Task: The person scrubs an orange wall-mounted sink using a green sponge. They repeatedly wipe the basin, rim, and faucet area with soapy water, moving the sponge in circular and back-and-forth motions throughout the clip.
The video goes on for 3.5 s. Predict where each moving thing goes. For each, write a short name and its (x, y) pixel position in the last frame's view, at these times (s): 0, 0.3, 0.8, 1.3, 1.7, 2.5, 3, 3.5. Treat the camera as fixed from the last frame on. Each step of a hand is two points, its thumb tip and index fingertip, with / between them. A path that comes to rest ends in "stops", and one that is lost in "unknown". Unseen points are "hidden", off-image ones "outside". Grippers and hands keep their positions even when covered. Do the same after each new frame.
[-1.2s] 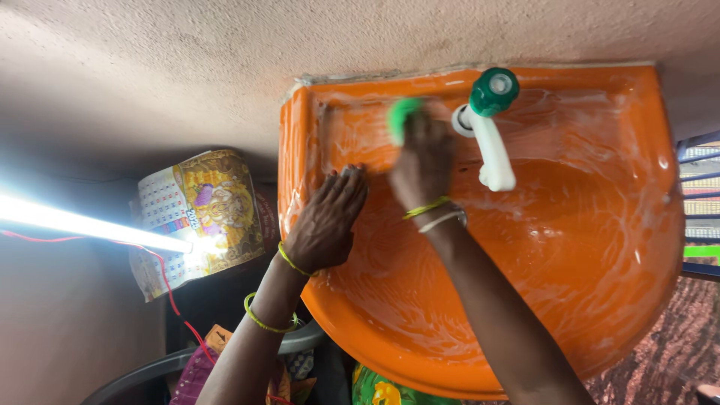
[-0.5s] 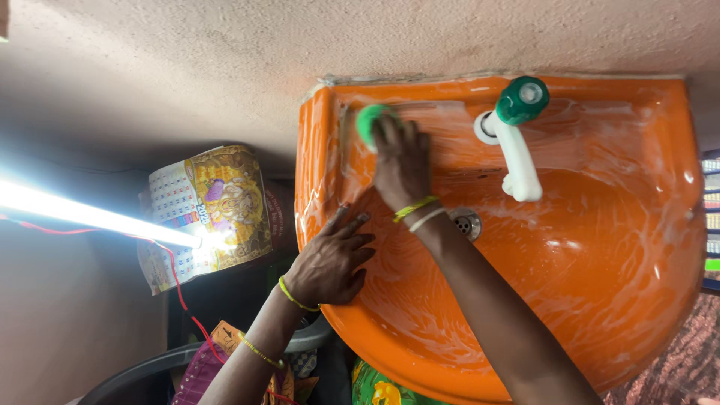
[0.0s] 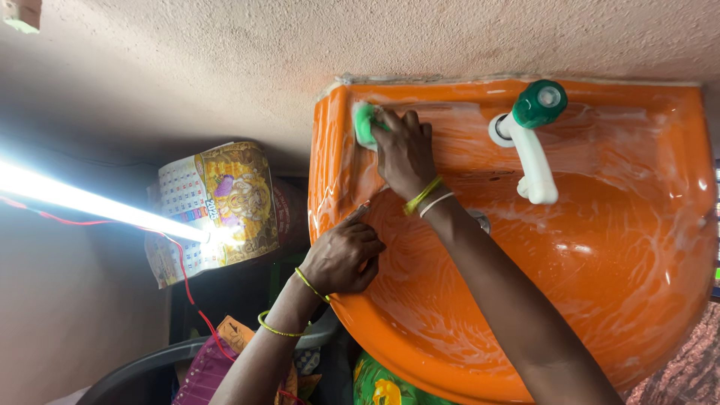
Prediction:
green sponge: (367, 125) (362, 160) (354, 115) (435, 97) (417, 96) (363, 98) (365, 132) (433, 120)
left hand: (374, 261)/(378, 254) (374, 260)/(378, 254) (366, 238)/(366, 191) (369, 221)/(357, 168) (365, 218)/(368, 165) (367, 222)/(366, 167) (370, 219)/(363, 174) (365, 215)/(365, 189)
right hand: (394, 155)/(371, 140) (385, 174)/(368, 159) (365, 143)/(358, 129) (438, 117)/(418, 80) (429, 120)/(415, 84) (376, 130)/(370, 99) (376, 158)/(364, 135) (436, 148)/(436, 125)

